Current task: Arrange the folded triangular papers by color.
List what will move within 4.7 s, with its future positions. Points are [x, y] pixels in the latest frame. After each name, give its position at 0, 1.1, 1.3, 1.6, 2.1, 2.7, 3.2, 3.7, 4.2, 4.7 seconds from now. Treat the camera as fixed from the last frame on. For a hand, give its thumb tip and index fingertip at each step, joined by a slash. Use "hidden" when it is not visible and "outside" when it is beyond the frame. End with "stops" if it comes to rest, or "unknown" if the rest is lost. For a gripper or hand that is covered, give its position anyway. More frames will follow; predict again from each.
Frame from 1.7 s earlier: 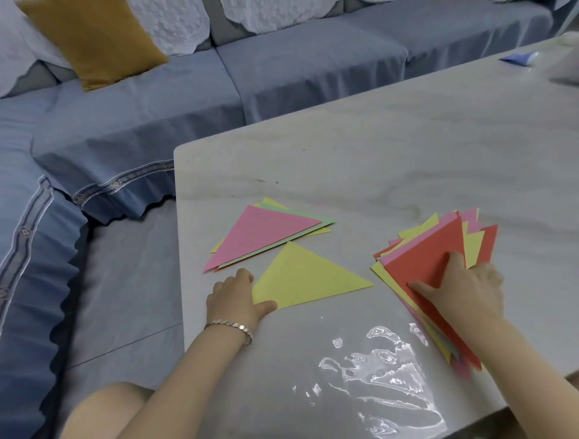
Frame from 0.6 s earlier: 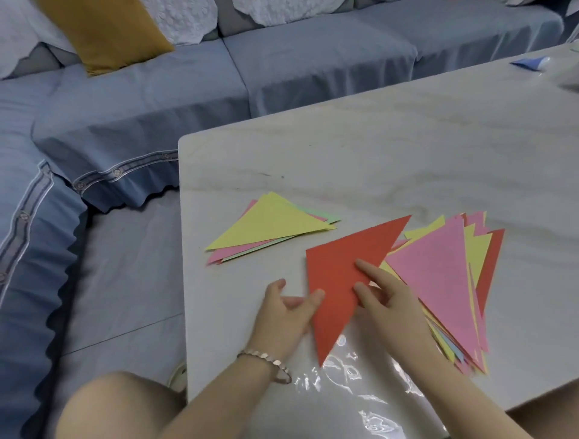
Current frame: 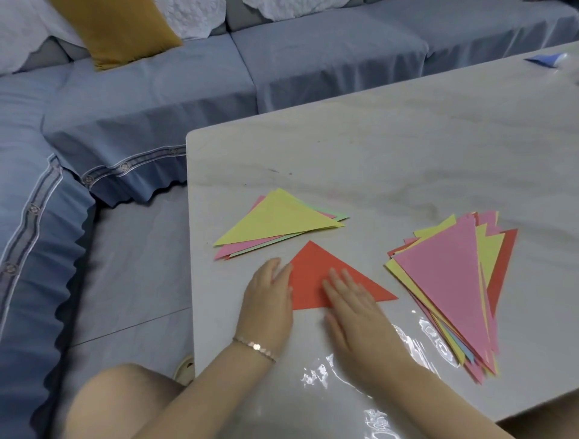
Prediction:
red paper triangle: [316, 279] [315, 283] [314, 283] [316, 279] [319, 275] [285, 205] [279, 219] stops
pink paper triangle: [450, 273] [450, 273] [450, 273] [445, 268] [439, 266] [402, 255] [341, 273] [311, 279] stops
left hand: [285, 284]/[289, 267] [298, 334]/[256, 292] [301, 315]/[260, 292] [297, 294]/[271, 268] [296, 297]/[275, 277] [247, 212]/[247, 203] [305, 301]/[308, 280] [271, 284]/[279, 270] [294, 326]/[288, 312] [262, 340]/[253, 328]
right hand: [329, 302]/[327, 283] [367, 332]/[380, 305] [389, 304]/[385, 320] [427, 278]/[450, 262] [424, 281]/[456, 251] [422, 264]/[406, 252] [349, 293]/[343, 272] [328, 305]/[318, 301] [337, 307]/[340, 298] [376, 303]/[382, 293]

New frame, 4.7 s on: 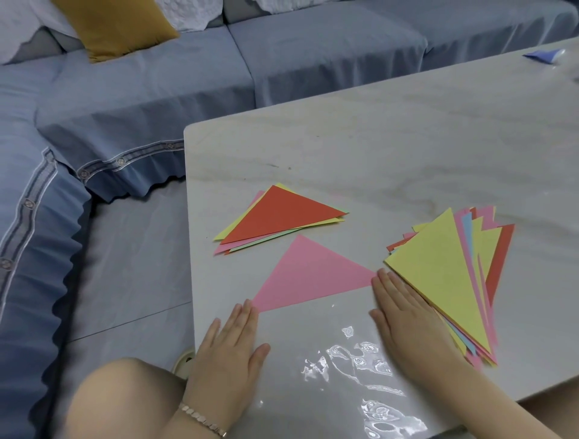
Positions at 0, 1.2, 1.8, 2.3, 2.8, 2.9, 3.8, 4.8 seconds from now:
pink paper triangle: [308, 273] [309, 269] [278, 216] [271, 219] stops
yellow paper triangle: [440, 266] [425, 267] [368, 288] [325, 268] [314, 264] [314, 265] [313, 266] [315, 259]
pink paper triangle: hidden hidden [444, 275] [444, 275] [444, 275] [444, 275] [444, 275] [427, 278]
left hand: [263, 333]/[253, 322] [288, 293]/[274, 282] [248, 206]/[229, 196] [292, 284]/[296, 266] [313, 293]/[309, 290] [315, 303]/[307, 288] [286, 312]/[266, 294] [295, 280]/[274, 269]
right hand: [376, 297]/[381, 287] [436, 269]/[440, 272] [384, 286]/[377, 280] [372, 285]/[398, 248] [318, 309]/[327, 295] [314, 317]/[326, 296] [355, 312]/[372, 271] [441, 262]/[442, 241]

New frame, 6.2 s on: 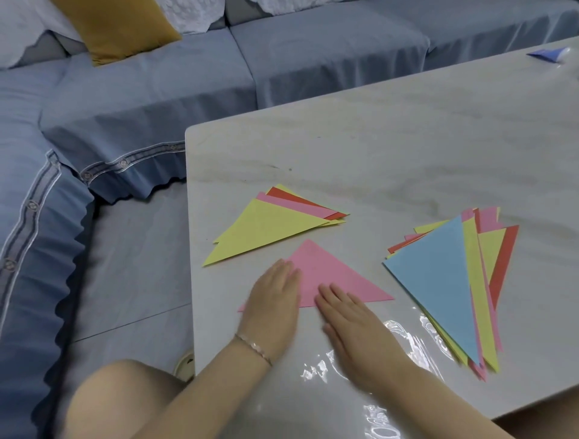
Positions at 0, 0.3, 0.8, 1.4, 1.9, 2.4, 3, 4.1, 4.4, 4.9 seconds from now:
pink paper triangle: [314, 279] [312, 277] [312, 280] [316, 285] [318, 285] [276, 214] [270, 219] stops
blue paper triangle: [440, 273] [440, 273] [440, 273] [440, 273] [435, 272] [435, 269] [377, 267] [306, 285] stops
left hand: [292, 290]/[295, 284] [302, 309]/[302, 310] [281, 318]/[282, 304] [282, 298]/[264, 276] [283, 295]/[269, 288] [244, 215]/[232, 201] [364, 294]/[349, 282] [296, 320]/[298, 315] [274, 321]/[273, 308] [262, 318]/[246, 325]
right hand: [329, 305]/[322, 305] [325, 310]/[321, 304] [371, 313]/[372, 300] [420, 279]/[420, 261] [414, 293]/[453, 259] [411, 293]/[452, 265] [382, 274]/[379, 265] [325, 321]/[324, 312] [345, 324]/[345, 310] [372, 331]/[368, 333]

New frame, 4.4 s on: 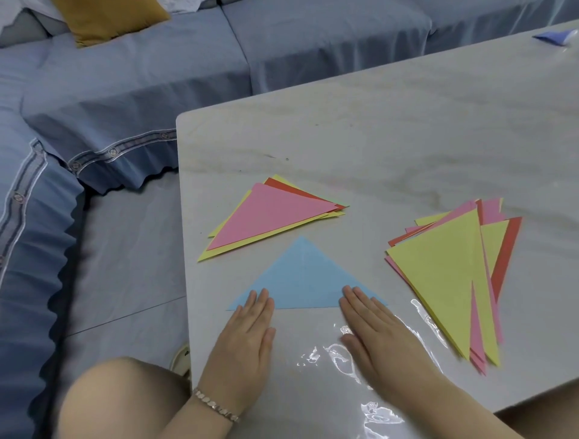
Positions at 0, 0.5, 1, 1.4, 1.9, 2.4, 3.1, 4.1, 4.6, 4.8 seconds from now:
blue paper triangle: [304, 281] [305, 282] [305, 280] [306, 246] [276, 214] stops
yellow paper triangle: [443, 265] [443, 265] [446, 265] [445, 265] [433, 264] [411, 251] [316, 264] [307, 268] [309, 269] [313, 267]
left hand: [272, 318]/[270, 303] [259, 315]/[243, 321] [278, 301]/[248, 278] [261, 259]/[256, 268] [292, 245]/[284, 222] [356, 278]/[336, 264] [290, 275]/[290, 253] [268, 315]/[258, 316] [287, 298]/[260, 271] [283, 288]/[264, 285]
right hand: [345, 320]/[344, 305] [372, 327]/[368, 328] [423, 289]/[456, 271] [420, 286]/[459, 261] [442, 270]/[453, 244] [437, 247]/[421, 248] [320, 305]/[315, 297] [377, 304]/[377, 288] [413, 286]/[448, 257] [415, 281]/[445, 258]

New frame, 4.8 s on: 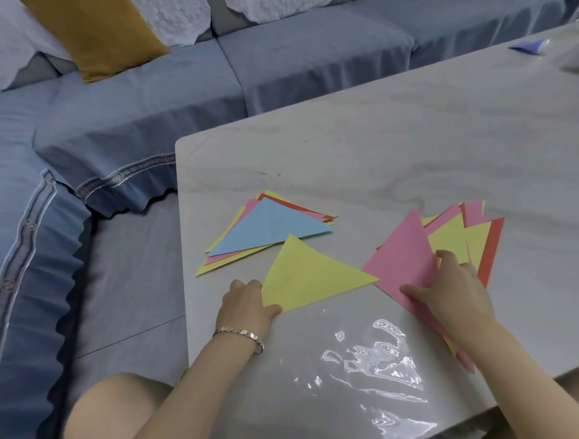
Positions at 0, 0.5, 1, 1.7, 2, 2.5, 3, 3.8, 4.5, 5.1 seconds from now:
yellow paper triangle: [306, 276] [269, 225] [265, 229] [265, 229] [265, 229] [265, 229] [265, 229] hidden hidden hidden
pink paper triangle: [405, 266] [389, 273] [325, 282] [299, 276] [297, 274] [298, 276] [307, 277] [284, 217] [277, 229] [277, 229]
yellow paper triangle: [451, 240] [451, 240] [451, 240] [451, 240] [451, 240] [451, 240] [451, 240] [441, 266] [346, 265] [307, 276]
left hand: [277, 298]/[259, 296] [236, 219]/[222, 207] [305, 299]/[312, 286] [307, 312]/[309, 311] [290, 318]/[293, 311] [258, 325]/[258, 321] [284, 295]/[261, 271] [245, 221]/[236, 216] [339, 302]/[335, 288] [294, 297]/[294, 277]
right hand: [404, 285]/[432, 261] [414, 272]/[401, 270] [374, 286]/[376, 261] [319, 309]/[320, 303] [335, 308]/[333, 300] [375, 304]/[374, 293] [411, 280]/[415, 266] [415, 282]/[458, 267] [360, 278]/[361, 264] [330, 310]/[324, 303]

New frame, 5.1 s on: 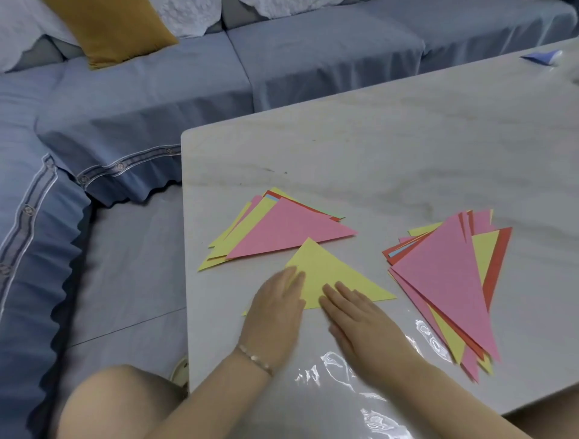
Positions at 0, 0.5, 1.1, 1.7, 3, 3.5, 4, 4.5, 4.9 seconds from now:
yellow paper triangle: [316, 277] [313, 278] [313, 281] [316, 278] [266, 208] stops
pink paper triangle: [447, 274] [447, 274] [447, 274] [437, 271] [319, 277] [312, 268] stops
left hand: [298, 297]/[298, 276] [290, 324]/[285, 307] [272, 321]/[264, 326] [286, 303]/[266, 288] [292, 286]/[296, 269] [317, 306]/[313, 304] [280, 318]/[279, 311] [256, 323]/[254, 319] [296, 296]/[267, 271]
right hand: [334, 311]/[327, 304] [341, 318]/[342, 302] [376, 321]/[383, 310] [420, 287]/[461, 275] [381, 295]/[372, 265] [326, 304]/[324, 297] [366, 288]/[363, 281] [384, 289]/[383, 278] [389, 291]/[381, 294]

